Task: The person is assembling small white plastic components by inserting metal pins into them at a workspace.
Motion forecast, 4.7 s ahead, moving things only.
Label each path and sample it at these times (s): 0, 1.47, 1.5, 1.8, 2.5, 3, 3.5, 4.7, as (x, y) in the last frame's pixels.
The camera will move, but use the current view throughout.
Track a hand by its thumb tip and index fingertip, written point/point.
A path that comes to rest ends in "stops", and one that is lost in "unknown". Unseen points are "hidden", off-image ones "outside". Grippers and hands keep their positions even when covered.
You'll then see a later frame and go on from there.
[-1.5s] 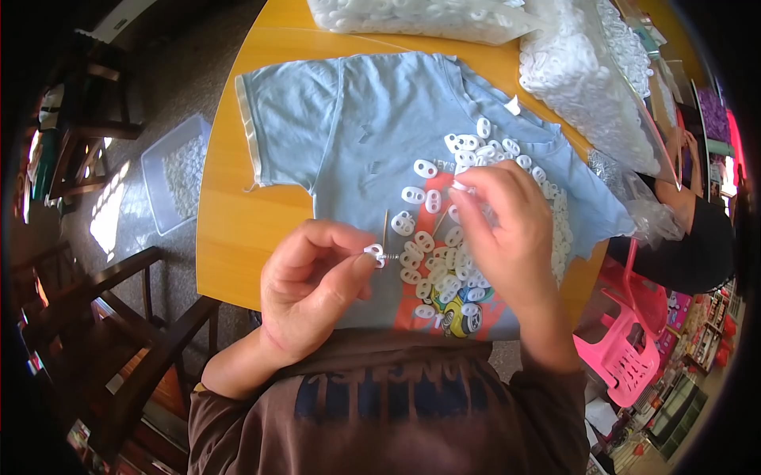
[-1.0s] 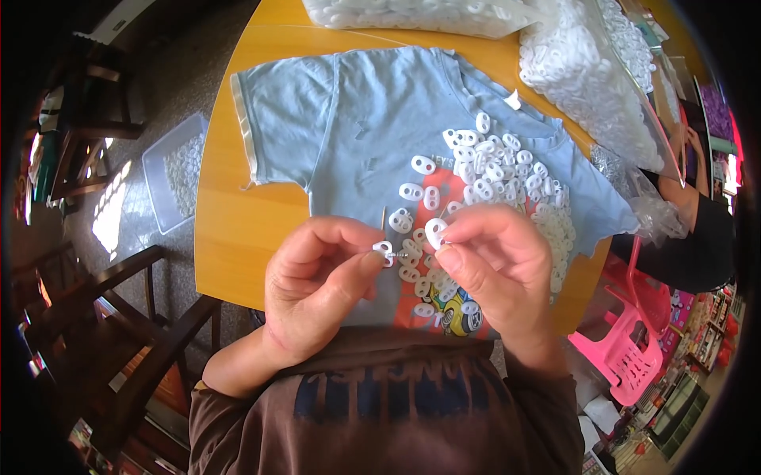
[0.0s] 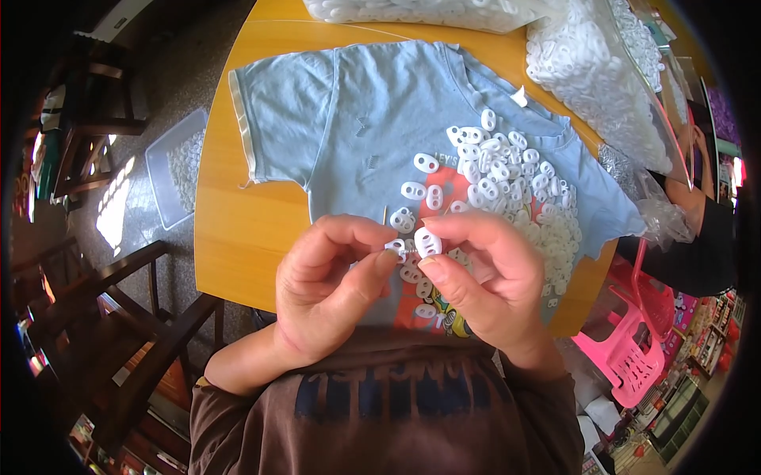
white plastic insert with spring: (396, 249) (413, 241) (414, 240) (411, 248) (411, 255) (415, 261) (426, 270) (437, 287)
white oval two-hole shell: (428, 243) (430, 234) (430, 233) (423, 239) (420, 245) (422, 250) (434, 259) (444, 276)
left hand: (386, 263)/(385, 238) (398, 265)/(403, 214) (399, 265)/(404, 213) (405, 275)/(408, 209) (405, 279)/(399, 212) (407, 286)/(403, 235) (420, 296)/(413, 247) (430, 313)/(425, 271)
right hand: (426, 264)/(432, 223) (430, 250)/(434, 217) (430, 250)/(434, 216) (428, 253)/(424, 216) (427, 263)/(418, 220) (428, 264)/(418, 226) (439, 269)/(429, 240) (447, 283)/(442, 257)

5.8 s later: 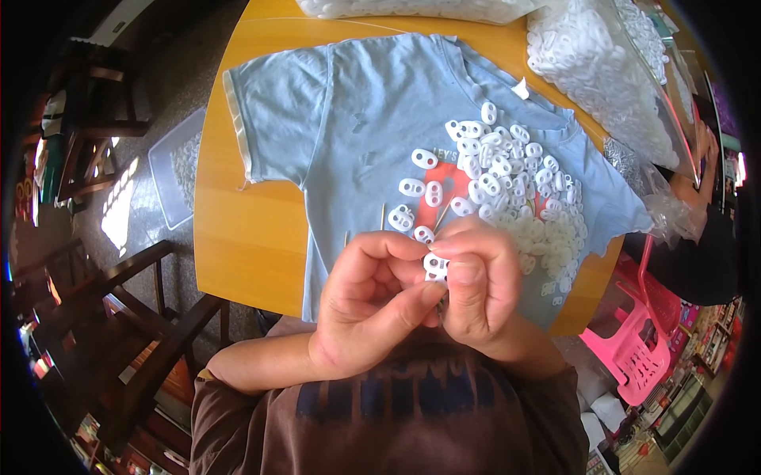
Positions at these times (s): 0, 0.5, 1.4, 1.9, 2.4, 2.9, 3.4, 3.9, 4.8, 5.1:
white plastic insert with spring: (434, 273) (445, 280) (451, 291) (447, 295) (444, 285) (439, 288) (428, 289) (416, 290) (414, 360) (410, 393)
white oval two-hole shell: (439, 262) (450, 265) (454, 278) (450, 285) (445, 278) (441, 281) (428, 291) (414, 281) (415, 352) (412, 389)
left hand: (428, 297)/(418, 248) (427, 303)/(436, 253) (441, 310)/(432, 273) (443, 312)/(431, 283) (444, 301)/(428, 276) (431, 304)/(417, 276) (423, 304)/(411, 256) (411, 304)/(396, 263) (414, 365)/(404, 324) (408, 396)/(406, 368)
right hand: (450, 261)/(442, 245) (457, 261)/(453, 247) (462, 266)/(457, 264) (451, 269)/(453, 272) (441, 254)/(448, 263) (435, 297)/(437, 265) (417, 317)/(419, 277) (425, 316)/(405, 262) (408, 380)/(407, 351) (409, 406)/(414, 390)

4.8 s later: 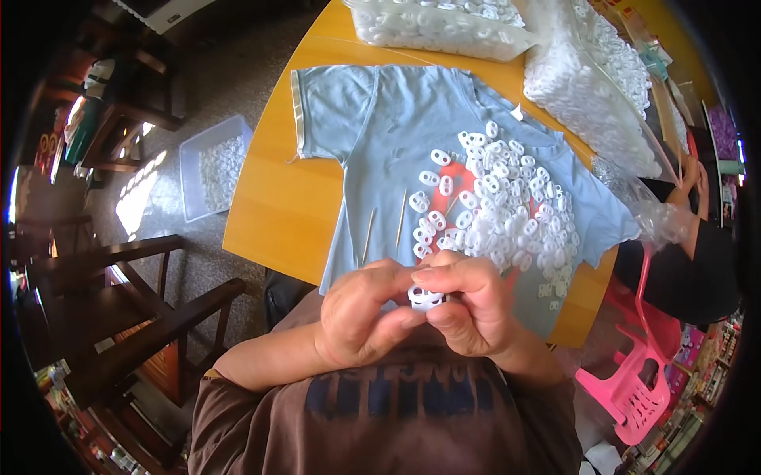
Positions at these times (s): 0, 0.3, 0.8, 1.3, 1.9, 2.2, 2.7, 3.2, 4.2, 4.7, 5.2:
white plastic insert with spring: (424, 303) (419, 339) (411, 385) (430, 361) (169, 182) hidden hidden hidden hidden hidden hidden
white oval two-hole shell: (426, 294) (421, 334) (414, 380) (432, 358) (169, 182) hidden hidden hidden hidden hidden hidden
small metal spring: hidden hidden hidden hidden hidden hidden hidden hidden hidden (410, 333) (426, 318)
left hand: (422, 317)/(417, 272) (415, 349)/(417, 314) (406, 387)/(408, 362) (416, 363)/(425, 342) (170, 191)/(171, 183) (179, 189)/(172, 177) (348, 170)/(355, 157) (387, 155)/(387, 147) (393, 336)/(408, 340) (400, 342)/(415, 344) (393, 294)/(401, 276)
right hand: (418, 321)/(421, 279) (417, 354)/(424, 326) (408, 399)/(410, 380) (423, 378)/(428, 360) (390, 354)/(381, 336) (363, 353)/(354, 343) (372, 359)/(364, 353) (379, 359)/(373, 352) (420, 355)/(414, 341) (426, 350)/(417, 352) (438, 320)/(429, 321)

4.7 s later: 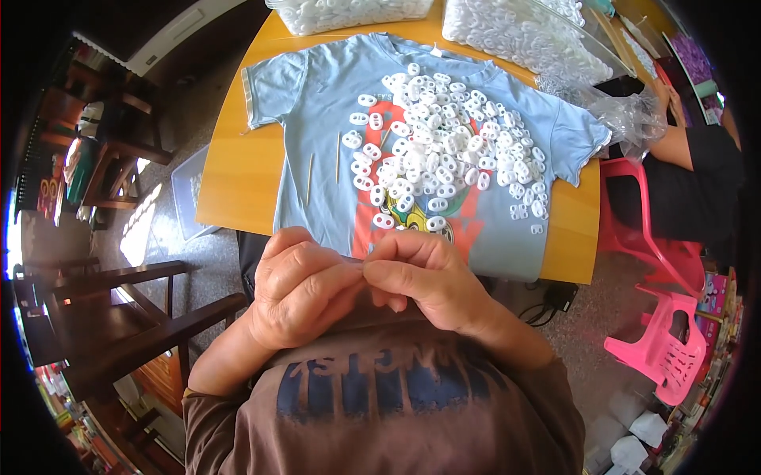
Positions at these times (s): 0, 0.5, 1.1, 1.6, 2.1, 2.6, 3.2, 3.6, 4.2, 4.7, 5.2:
small metal spring: (360, 262) (365, 233) (445, 126) (442, 129) (437, 132) (452, 128) (443, 133) (432, 137) (405, 151) (403, 153) (401, 161)
white plastic insert: (353, 137) (353, 137) (353, 137) (353, 137) (353, 137) (353, 137) (356, 136) (351, 131) (395, 145) (391, 145) (392, 152)
left hand: (352, 275)/(355, 261) (335, 222)/(332, 193) (334, 171)/(343, 141) (337, 165)/(344, 137) (348, 194)/(352, 167) (338, 178)/(350, 147) (347, 158)/(349, 135) (340, 147)/(343, 133) (384, 156)/(388, 143) (380, 161)/(381, 142) (381, 171)/(381, 150)
right hand: (369, 268)/(366, 278) (376, 231)/(370, 237) (453, 122)/(444, 125) (446, 128)/(441, 127) (443, 130)/(435, 129) (457, 127)/(449, 125) (448, 135)/(443, 130) (437, 140)/(434, 132) (412, 153)/(409, 151) (410, 154)/(407, 155) (406, 161)/(407, 163)

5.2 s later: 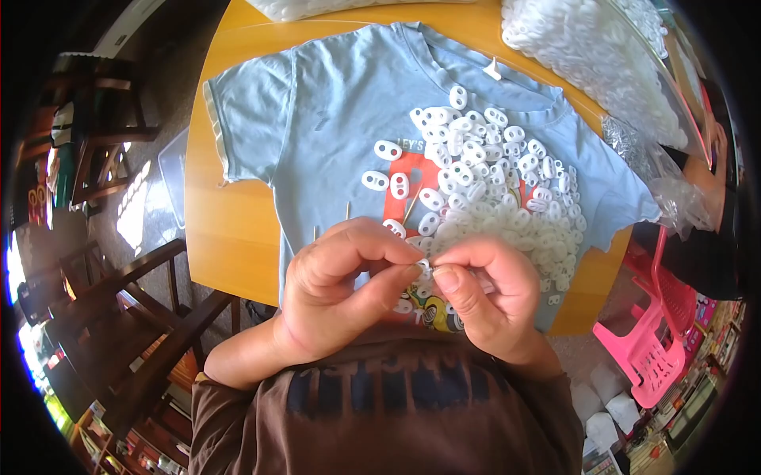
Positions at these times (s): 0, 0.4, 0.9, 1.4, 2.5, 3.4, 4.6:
small metal spring: (432, 267) (433, 269) (431, 266) (430, 264) (305, 237) (356, 235) hidden
white plastic insert: (423, 267) (427, 268) (423, 264) (422, 263) (286, 240) (333, 233) (344, 227)
white oval two-hole shell: (376, 180) (376, 180) (376, 180) (376, 180) (376, 180) (370, 212) (362, 220)
left hand: (406, 276)/(409, 258) (414, 285)/(411, 267) (410, 278)/(411, 259) (409, 274)/(410, 252) (280, 243)/(281, 222) (326, 245)/(325, 222) (341, 237)/(338, 207)
right hand: (438, 272)/(439, 268) (433, 274)/(438, 272) (435, 273)/(436, 267) (436, 272)/(439, 258) (407, 192)/(397, 166) (384, 219)/(368, 191) (375, 234)/(355, 202)

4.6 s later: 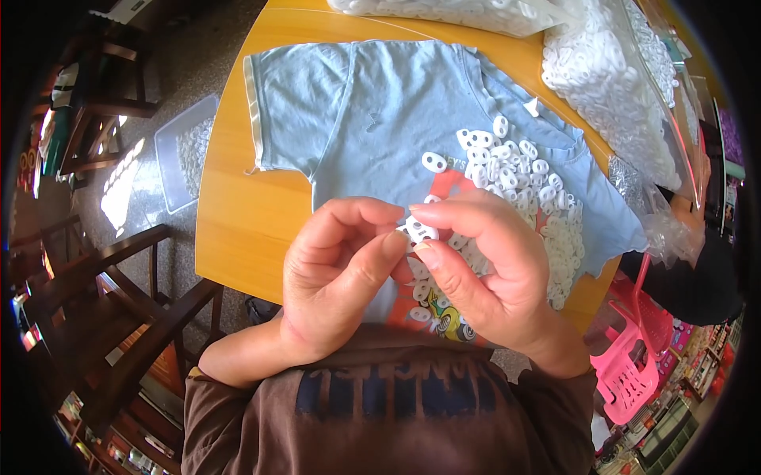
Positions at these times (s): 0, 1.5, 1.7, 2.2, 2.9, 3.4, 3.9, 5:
white plastic insert: (404, 235) (419, 273) (420, 289) (428, 306) (437, 323) (436, 325) (437, 320) hidden
white oval two-hole shell: (422, 230) (433, 267) (432, 287) (439, 306) (441, 318) (439, 319) (441, 313) hidden
left hand: (394, 245)/(393, 215) (403, 295)/(420, 242) (405, 308)/(422, 254) (405, 321)/(424, 272) (428, 333)/(424, 302) (430, 333)/(427, 306) (425, 327)/(423, 302) (200, 161)/(192, 134)
right hand: (430, 245)/(420, 212) (440, 279)/(434, 249) (443, 296)/(431, 266) (424, 321)/(426, 278) (427, 337)/(425, 292) (435, 338)/(427, 302) (446, 335)/(427, 296) (430, 278)/(426, 258)

